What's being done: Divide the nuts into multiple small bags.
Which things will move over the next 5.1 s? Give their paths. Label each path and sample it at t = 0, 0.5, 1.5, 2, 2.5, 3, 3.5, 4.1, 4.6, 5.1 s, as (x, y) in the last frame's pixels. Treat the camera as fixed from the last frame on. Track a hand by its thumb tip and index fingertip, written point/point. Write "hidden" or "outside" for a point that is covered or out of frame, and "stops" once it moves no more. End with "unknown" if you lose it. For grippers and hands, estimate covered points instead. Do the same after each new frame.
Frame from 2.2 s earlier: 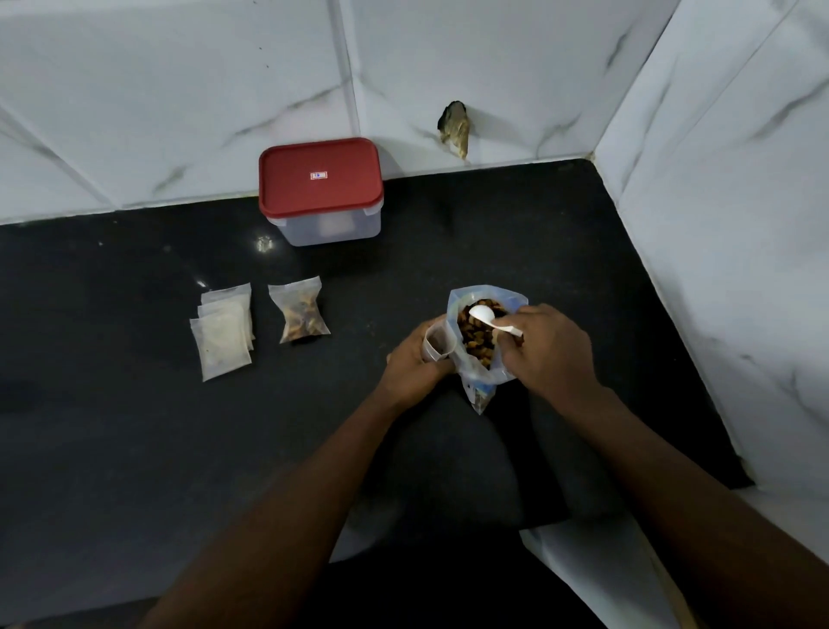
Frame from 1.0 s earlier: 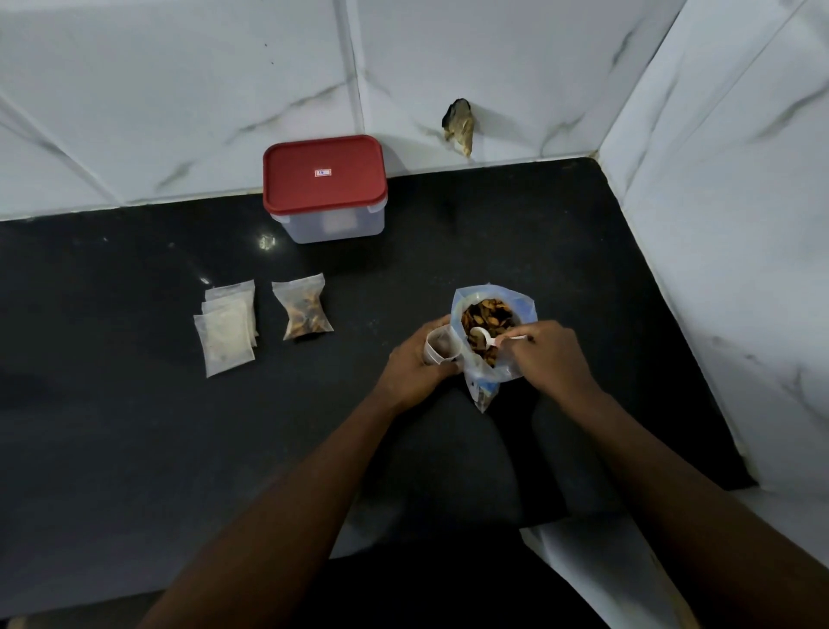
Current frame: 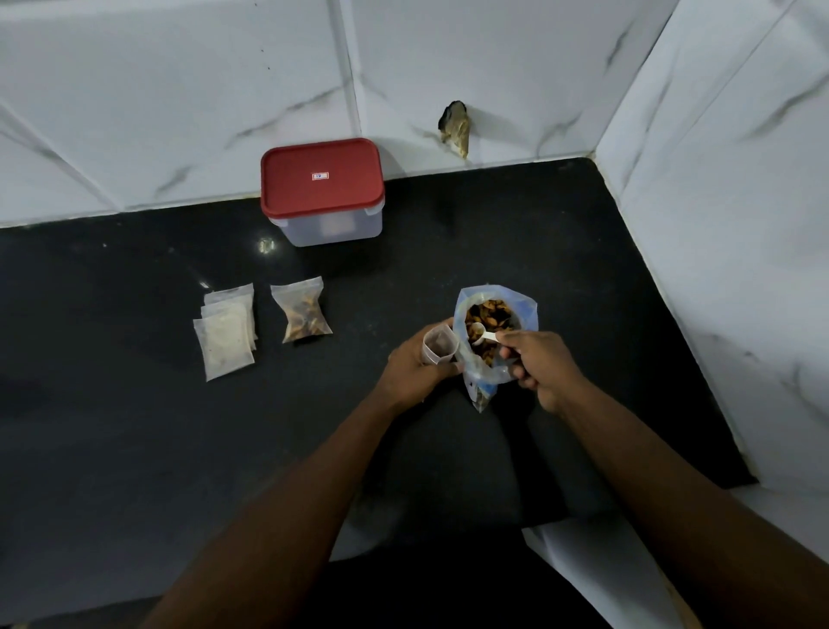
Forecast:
white plastic measuring spoon: (488, 336) (493, 335) (489, 327) (444, 350) (450, 354) (504, 320) (485, 326) (483, 339) stops
left hand: (463, 368)/(460, 325) (460, 368)/(459, 332) (459, 366)/(441, 331) (456, 368)/(441, 339) (457, 371)/(439, 342) (459, 367)/(440, 339) (462, 367)/(450, 337) (462, 371)/(454, 343) (467, 368)/(460, 345) (467, 365)/(462, 341)
right hand: (499, 335)/(497, 350) (506, 338)/(503, 346) (505, 332)/(496, 336) (456, 356)/(446, 346) (465, 364)/(457, 346) (521, 330)/(511, 339) (492, 335)/(487, 327) (494, 337)/(498, 350) (492, 339)/(490, 343) (494, 337)/(495, 344)

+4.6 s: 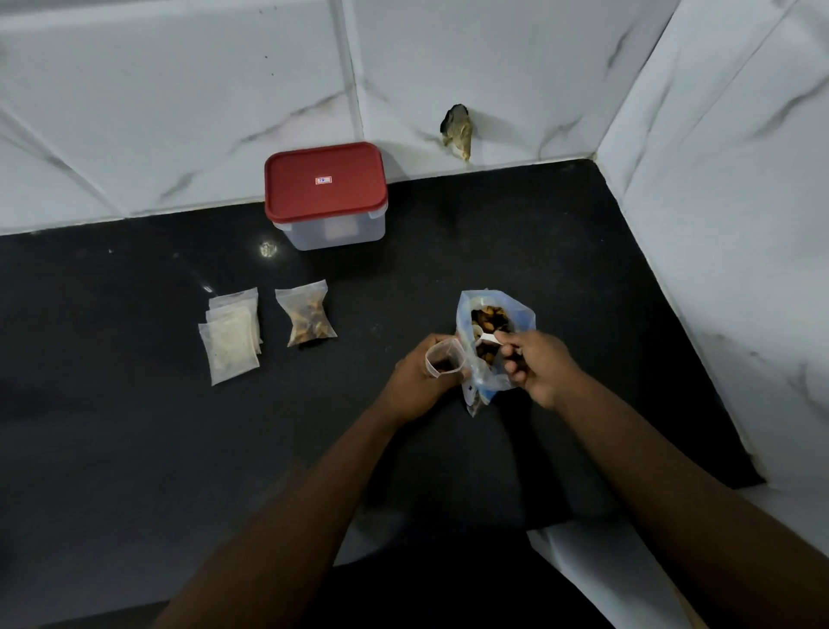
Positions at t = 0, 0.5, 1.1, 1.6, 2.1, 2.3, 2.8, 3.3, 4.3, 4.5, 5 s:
white plastic measuring spoon: (488, 338) (490, 337) (511, 327) (449, 353) (448, 358) (450, 359) (495, 329) (492, 336) (482, 344) stops
small clear zip bag: (444, 361) (446, 359) (427, 352) (431, 354) (429, 361) (429, 360) (430, 354) (432, 353) (434, 357) stops
left hand: (472, 370)/(465, 347) (472, 367)/(466, 343) (457, 366)/(444, 340) (455, 369)/(441, 344) (457, 370)/(443, 351) (456, 369)/(441, 348) (454, 364)/(443, 343) (456, 363)/(447, 348) (455, 362)/(454, 355) (457, 362)/(454, 356) (462, 362)/(461, 362)
right hand: (496, 341)/(495, 345) (499, 339)/(500, 346) (525, 334)/(516, 338) (462, 356)/(451, 351) (466, 367)/(456, 345) (464, 369)/(454, 348) (513, 338)/(502, 346) (497, 338)/(496, 337) (491, 345)/(492, 354) (482, 344)/(479, 347) (494, 343)/(493, 352)

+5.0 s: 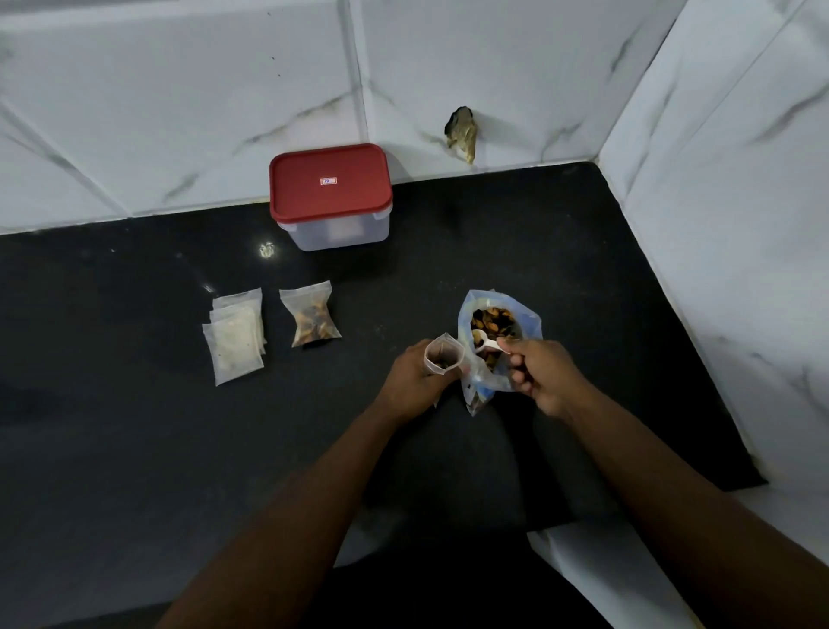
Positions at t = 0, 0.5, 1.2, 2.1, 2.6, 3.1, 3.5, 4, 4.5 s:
white plastic measuring spoon: (490, 342) (495, 339) (474, 348) (450, 365) (441, 365) (461, 342) (493, 346) (475, 354) (475, 354)
small clear zip bag: (443, 358) (442, 359) (434, 363) (425, 375) (417, 376) (399, 373) (403, 373) (385, 376) (308, 390)
left hand: (467, 363)/(466, 363) (462, 365)/(467, 364) (467, 368)/(452, 345) (462, 373)/(445, 352) (452, 372)/(436, 350) (440, 373)/(425, 355) (445, 373)/(430, 352) (439, 382)/(410, 351) (367, 384)/(339, 344)
right hand: (498, 344)/(498, 353) (505, 344)/(498, 346) (488, 350)/(480, 358) (474, 373)/(465, 349) (467, 369)/(457, 347) (485, 351)/(469, 351) (508, 356)/(501, 344) (425, 371)/(438, 356) (369, 366)/(370, 358)

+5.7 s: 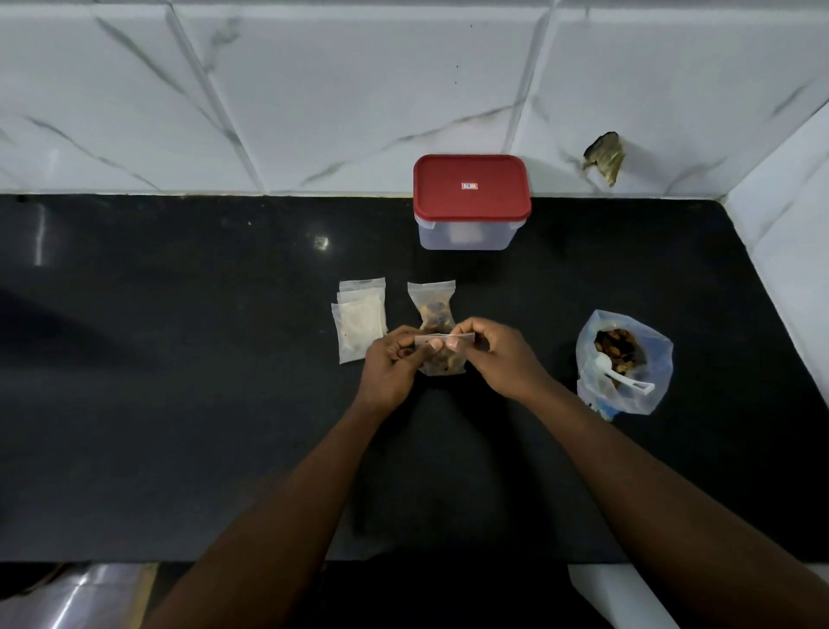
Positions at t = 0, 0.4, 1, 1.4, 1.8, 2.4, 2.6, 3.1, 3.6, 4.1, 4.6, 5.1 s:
small clear zip bag: (443, 354) (448, 329) (439, 328) stops
small clear zip bag: (358, 329) (358, 329) (358, 329) (358, 329) (362, 329) (352, 328) (371, 322) (466, 342) (527, 360) (551, 355) (568, 347) (573, 345)
left hand: (434, 343)/(443, 340) (429, 320)/(434, 320) (416, 303)/(413, 302) (350, 309)/(347, 304) (340, 319)/(332, 318) (331, 301)/(340, 299) (354, 295)/(364, 292) (466, 326)/(461, 334) (523, 356)/(527, 361) (555, 357)/(549, 343) (611, 376)/(591, 314) (620, 376)/(597, 312)
right hand: (452, 340)/(450, 341) (455, 313)/(452, 313) (449, 298)/(454, 299) (404, 290)/(404, 284) (378, 312)/(370, 289) (358, 300)/(364, 304) (385, 300)/(387, 306) (484, 334)/(483, 332) (549, 364)/(548, 363) (570, 350)/(568, 337) (584, 333)/(583, 333) (599, 341)/(588, 336)

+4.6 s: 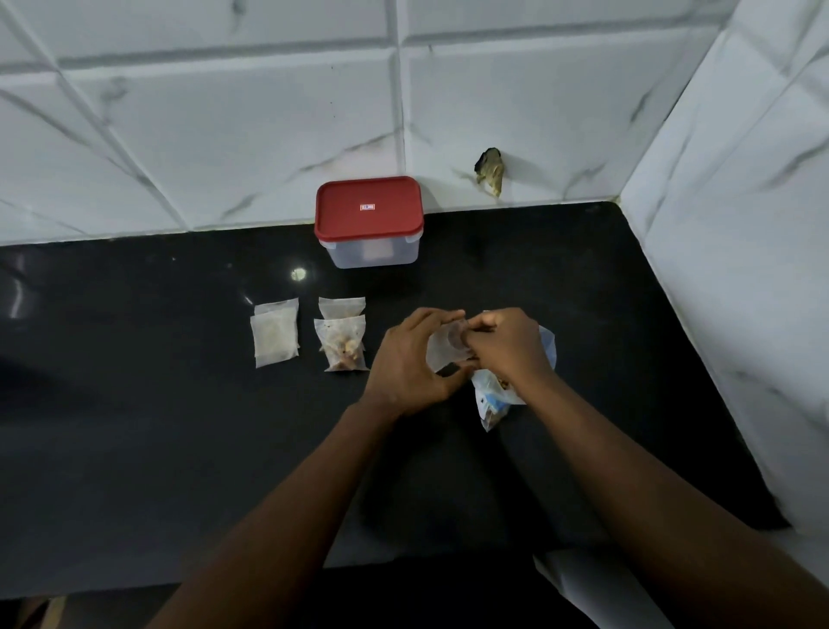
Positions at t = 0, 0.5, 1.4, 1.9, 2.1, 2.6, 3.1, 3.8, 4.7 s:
white plastic measuring spoon: hidden hidden (501, 366) (513, 360) (519, 347) (518, 340) (522, 338) (522, 348) (507, 362)
small clear zip bag: (448, 346) (456, 340) (460, 348) (463, 349) (466, 350) (471, 353) (470, 355) (459, 364) (461, 365)
left hand: (476, 369)/(460, 313) (483, 368)/(466, 311) (471, 377)/(460, 337) (476, 377)/(465, 342) (477, 377)/(469, 344) (483, 380)/(476, 345) (481, 381)/(473, 343) (473, 385)/(463, 356) (478, 390)/(472, 361)
right hand: (460, 332)/(457, 331) (472, 338)/(464, 334) (509, 385)/(521, 372) (518, 375)/(514, 352) (526, 363)/(524, 343) (524, 351)/(529, 356) (525, 344)/(527, 349) (525, 353)/(524, 359) (510, 361)/(508, 367)

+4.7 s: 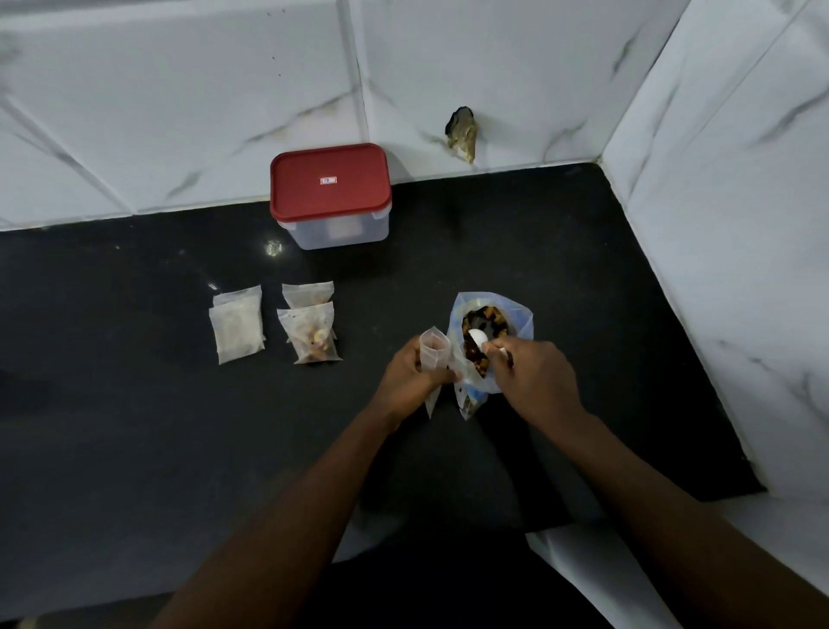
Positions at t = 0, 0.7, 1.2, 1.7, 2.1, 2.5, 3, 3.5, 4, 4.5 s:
white plastic measuring spoon: (486, 344) (489, 344) (494, 344) (501, 336) (491, 326) (461, 344) (446, 348) (479, 339) (499, 327) (483, 335)
left hand: (456, 376)/(449, 345) (456, 380)/(452, 345) (458, 377)/(455, 343) (455, 369)/(441, 328) (468, 368)/(446, 326) (461, 363)/(443, 325) (460, 359)/(445, 333) (457, 368)/(444, 340) (452, 371)/(444, 332) (453, 372)/(461, 361)
right hand: (488, 345)/(487, 349) (512, 340)/(501, 348) (519, 343)/(503, 348) (528, 340)/(513, 345) (518, 327)/(505, 334) (492, 340)/(476, 344) (469, 364)/(457, 351) (509, 347)/(497, 343) (500, 338)/(495, 327) (482, 341)/(478, 333)

